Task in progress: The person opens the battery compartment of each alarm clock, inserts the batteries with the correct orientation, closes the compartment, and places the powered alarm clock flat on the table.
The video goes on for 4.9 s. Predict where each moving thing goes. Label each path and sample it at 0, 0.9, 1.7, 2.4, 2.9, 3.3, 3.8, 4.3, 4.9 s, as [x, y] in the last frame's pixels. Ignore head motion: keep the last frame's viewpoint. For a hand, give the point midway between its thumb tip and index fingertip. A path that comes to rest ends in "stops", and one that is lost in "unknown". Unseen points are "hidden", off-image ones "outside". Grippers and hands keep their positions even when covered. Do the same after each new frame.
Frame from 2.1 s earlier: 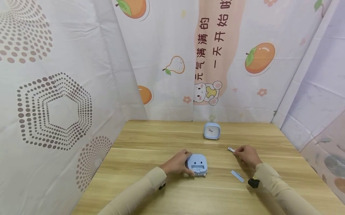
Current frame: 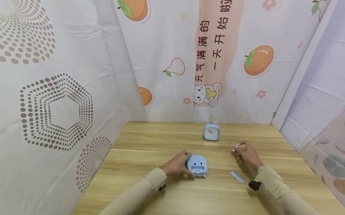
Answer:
small white battery: [236, 148] [233, 151] [232, 152] [231, 155] [229, 156] [225, 158] [224, 159] [221, 162] [217, 163]
right hand: [237, 147] [235, 151] [235, 152] [234, 156] [231, 157] [228, 159] [226, 162] [224, 163] [219, 164]

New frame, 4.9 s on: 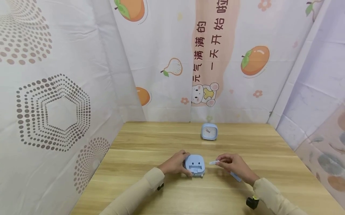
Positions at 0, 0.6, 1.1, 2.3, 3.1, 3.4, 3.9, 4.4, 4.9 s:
small white battery: [215, 162] [209, 166] [204, 168] [196, 167] [195, 167] stops
right hand: [217, 163] [211, 167] [206, 169] [199, 170] [198, 168] [198, 169] [197, 169] stops

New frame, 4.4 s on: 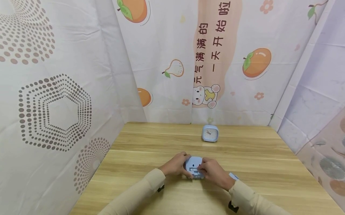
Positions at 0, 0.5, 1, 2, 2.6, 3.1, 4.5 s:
light blue battery cover: [235, 177] [235, 177] [235, 177] hidden hidden [236, 179] [229, 174]
right hand: [198, 172] [195, 172] [196, 171] [214, 173] [226, 176] [234, 179] [230, 177]

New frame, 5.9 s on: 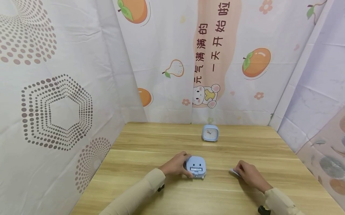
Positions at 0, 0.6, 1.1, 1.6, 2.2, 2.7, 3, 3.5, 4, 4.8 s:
light blue battery cover: [234, 173] [232, 173] [229, 172] [227, 171] [224, 170] [217, 170] [213, 170] [209, 169] [200, 171] [196, 171]
right hand: [236, 173] [232, 173] [230, 175] [229, 172] [225, 173] [219, 173] [215, 173] [213, 171] [204, 175] [198, 176]

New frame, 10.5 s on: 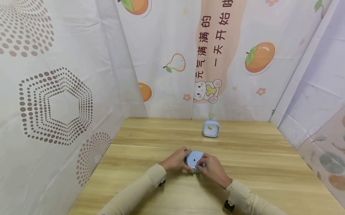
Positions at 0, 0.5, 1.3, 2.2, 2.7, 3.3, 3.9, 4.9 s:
left hand: [192, 163] [193, 163] [192, 163] [193, 166] [196, 158] [198, 158] [194, 156] [192, 156]
right hand: [197, 170] [197, 169] [198, 170] [202, 164] [203, 162] [199, 159] [202, 157] [197, 161]

